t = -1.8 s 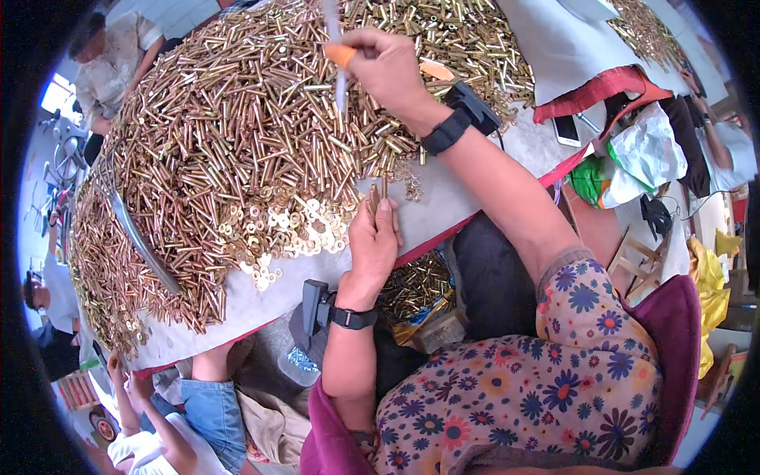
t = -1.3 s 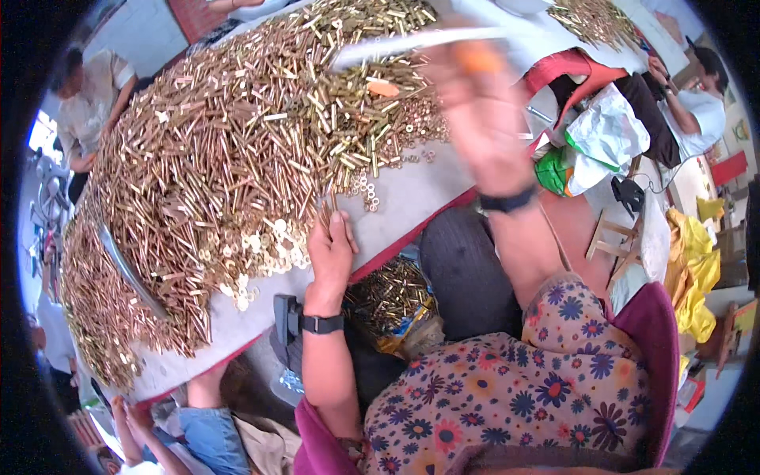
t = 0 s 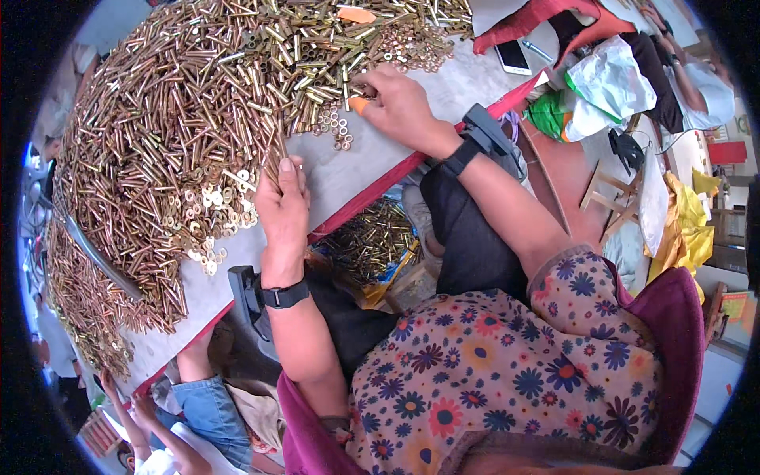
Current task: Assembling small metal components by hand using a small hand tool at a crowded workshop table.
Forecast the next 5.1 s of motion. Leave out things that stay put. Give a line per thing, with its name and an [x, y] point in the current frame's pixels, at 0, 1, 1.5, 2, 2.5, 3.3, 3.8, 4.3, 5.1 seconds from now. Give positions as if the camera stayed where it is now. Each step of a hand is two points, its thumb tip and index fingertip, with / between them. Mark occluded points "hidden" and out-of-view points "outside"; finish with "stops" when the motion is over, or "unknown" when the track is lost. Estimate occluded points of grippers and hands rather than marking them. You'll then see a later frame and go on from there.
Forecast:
bunch of brass-coloured bolts: [275, 159] [301, 182] [294, 199] [265, 200] [278, 202] [291, 180] [294, 179] [293, 182] [310, 189]
brass anchor sleeve: [355, 89] [332, 137] [318, 168] [273, 183] [289, 183] [302, 169] [306, 172] [303, 171] [328, 178]
small hex nut: hidden hidden hidden hidden hidden hidden hidden [346, 141] [329, 163]
left hand: [286, 157]/[300, 160] [308, 190]/[320, 193] [310, 195]/[319, 197] [276, 195]/[289, 197] [291, 194]/[305, 197] [306, 179]/[319, 184] [308, 181]/[313, 183] [306, 182]/[314, 186] [325, 187]/[336, 193]
right hand: [356, 102]/[357, 85] [329, 155]/[310, 155] [328, 150]/[309, 129] [304, 171]/[294, 164] [305, 164]/[304, 161] [332, 139]/[323, 127] [351, 131]/[348, 126] [351, 144]/[348, 136] [336, 162]/[320, 155]

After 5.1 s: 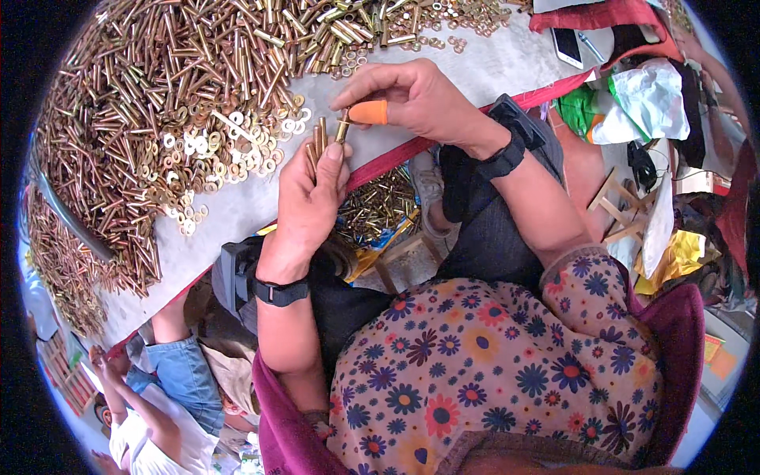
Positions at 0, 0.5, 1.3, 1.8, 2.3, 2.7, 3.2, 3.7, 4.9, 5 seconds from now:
bunch of brass-coloured bolts: [318, 142] [316, 140] [309, 140] [314, 135] [303, 137] [304, 137] [314, 138] [312, 137] [269, 124] [238, 127]
brass anchor sleeve: [342, 132] [342, 128] [333, 126] [330, 125] [323, 117] [325, 120] [338, 126] [332, 126] [285, 117] [248, 116]
small hex nut: [347, 114] [346, 109] [338, 109] [334, 106] [330, 103] [326, 101] [339, 104] [335, 109] [285, 102] hidden
left hand: [338, 144]/[349, 151] [337, 144]/[346, 150] [323, 140]/[323, 140] [329, 138]/[335, 136] [321, 134]/[331, 141] [323, 135]/[335, 143] [333, 140]/[346, 152] [327, 142]/[334, 143] [291, 127]/[303, 129] [253, 128]/[266, 132]
right hand: [356, 114]/[337, 103] [355, 116]/[337, 103] [345, 112]/[331, 100] [320, 102]/[320, 102] [320, 88]/[323, 85] [336, 96]/[328, 88] [348, 108]/[325, 89] [345, 116]/[331, 102] [328, 85]/[284, 77] [341, 101]/[289, 70]

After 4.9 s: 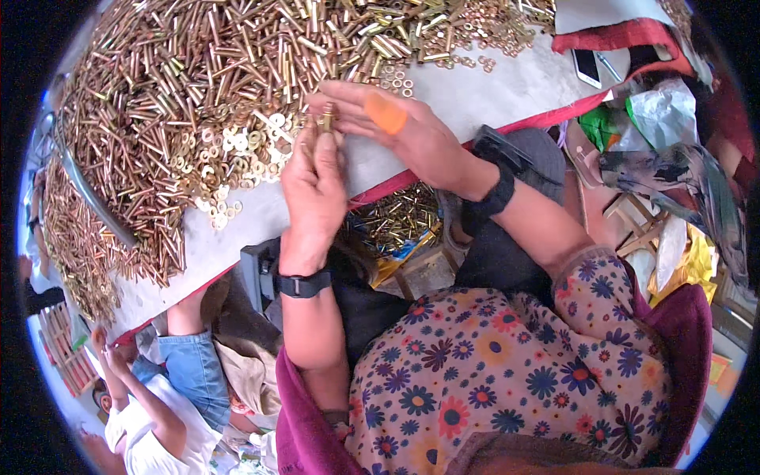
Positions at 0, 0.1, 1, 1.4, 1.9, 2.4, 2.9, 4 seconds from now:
bunch of brass-coloured bolts: [311, 128] [280, 128] [344, 139] [326, 132] [351, 140] [350, 143] [330, 148] [325, 140]
brass anchor sleeve: [327, 122] [291, 118] hidden hidden hidden hidden hidden hidden
brass anchor sleeve: hidden hidden hidden [434, 59] [374, 90] [373, 95] [349, 126] [342, 121]
left hand: [332, 133]/[342, 135] [295, 130]/[307, 135] [349, 145]/[361, 152] [332, 140]/[345, 144] [361, 147]/[371, 155] [357, 152]/[365, 158] [349, 145]/[347, 144] [339, 139]/[353, 148]
right hand: [375, 96]/[329, 85] [389, 111]/[339, 78] [368, 112]/[362, 107] [444, 66]/[433, 48] [379, 101]/[365, 75] [380, 98]/[367, 77] [359, 129]/[350, 126] [355, 110]/[350, 101]

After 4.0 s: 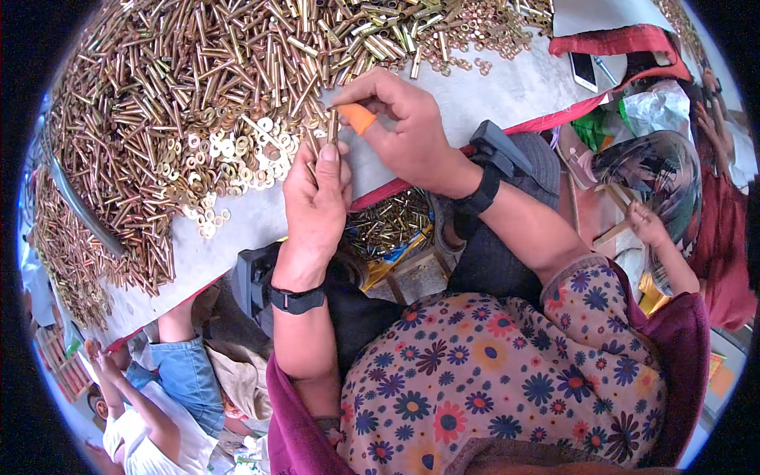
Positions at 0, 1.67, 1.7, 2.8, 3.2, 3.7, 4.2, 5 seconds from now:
bunch of brass-coloured bolts: [316, 145] [363, 139] [363, 139] [348, 137] [354, 135] [301, 134] [324, 158] [333, 132]
brass anchor sleeve: [334, 125] [388, 124] [387, 123] [366, 120] [364, 122] [359, 100] [418, 59] hidden
left hand: [330, 144]/[344, 153] [373, 147]/[372, 148] [373, 147]/[374, 149] [358, 140]/[357, 143] [357, 145]/[352, 141] [311, 138]/[328, 137] [337, 149]/[343, 153] [327, 147]/[339, 159]
right hand: [348, 114]/[343, 105] [402, 110]/[394, 103] [404, 111]/[396, 104] [385, 111]/[369, 98] [378, 113]/[368, 106] [384, 74]/[367, 74] [335, 141]/[335, 132] [391, 73]/[384, 50]

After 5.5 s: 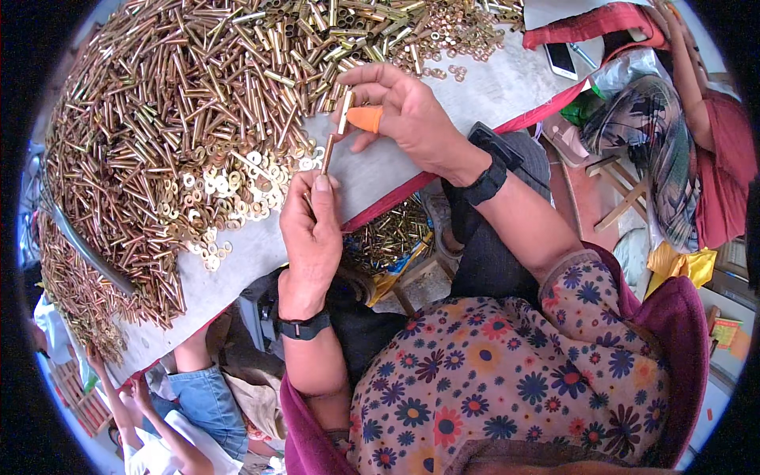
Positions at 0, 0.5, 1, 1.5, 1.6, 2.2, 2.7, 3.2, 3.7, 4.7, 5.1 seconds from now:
bunch of brass-coloured bolts: [325, 160] [318, 162] [325, 182] [291, 171] [287, 175] [312, 170] [321, 171] [312, 169] [322, 172] [329, 188] [322, 198]
brass anchor sleeve: [346, 112] [341, 126] [348, 140] [293, 159] [289, 162] [314, 160] [324, 161] [315, 161] [328, 161] [342, 169] [339, 170]
small hex nut: hidden hidden hidden hidden hidden hidden hidden hidden [367, 126] [346, 148] [343, 151]
left hand: [323, 178]/[335, 189] [314, 178]/[323, 189] [331, 183]/[331, 187] [299, 175]/[303, 177] [293, 176]/[297, 177] [315, 175]/[321, 179] [321, 175]/[331, 182] [314, 176]/[323, 181] [323, 176]/[330, 183] [338, 186]/[347, 192] [334, 184]/[333, 187]
right hand: [352, 113]/[339, 82] [357, 127]/[344, 121] [354, 138]/[338, 117] [332, 151]/[332, 139] [327, 158]/[327, 148] [326, 133]/[331, 126] [330, 142]/[329, 133] [390, 109]/[392, 96] [380, 124]/[374, 114] [353, 152]/[339, 142] [351, 155]/[343, 145]

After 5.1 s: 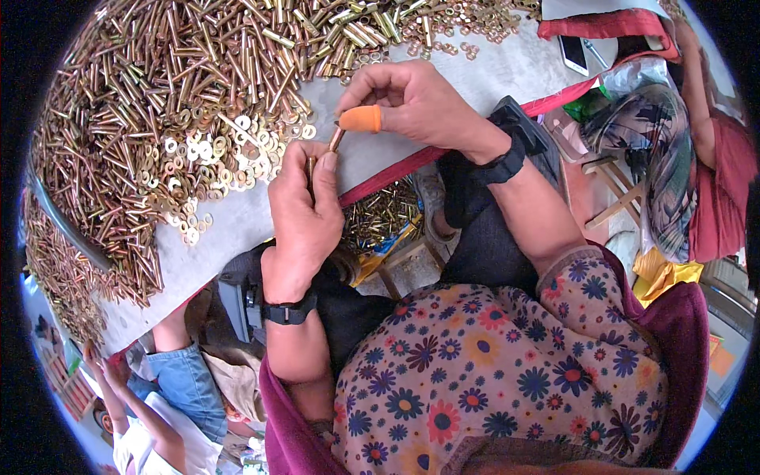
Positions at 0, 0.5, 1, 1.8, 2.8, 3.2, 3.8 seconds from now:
bunch of brass-coloured bolts: [313, 169] [317, 169] [330, 170] [246, 139] [290, 142] [307, 144] [307, 138]
brass anchor sleeve: [336, 139] [346, 140] [353, 148] [247, 125] [339, 156] stops
small hex nut: [341, 120] [354, 121] hidden hidden [356, 166] stops
left hand: [329, 154]/[326, 158] [337, 160]/[336, 165] [349, 159]/[344, 160] [248, 144]/[264, 143] [297, 149]/[278, 114] [316, 153]/[311, 118] [303, 151]/[312, 122]
right hand: [349, 124]/[341, 113] [365, 131]/[347, 116] [324, 130]/[308, 112] [343, 112]/[294, 87] [374, 52]/[374, 33] [376, 56]/[372, 40] [352, 89]/[331, 78]

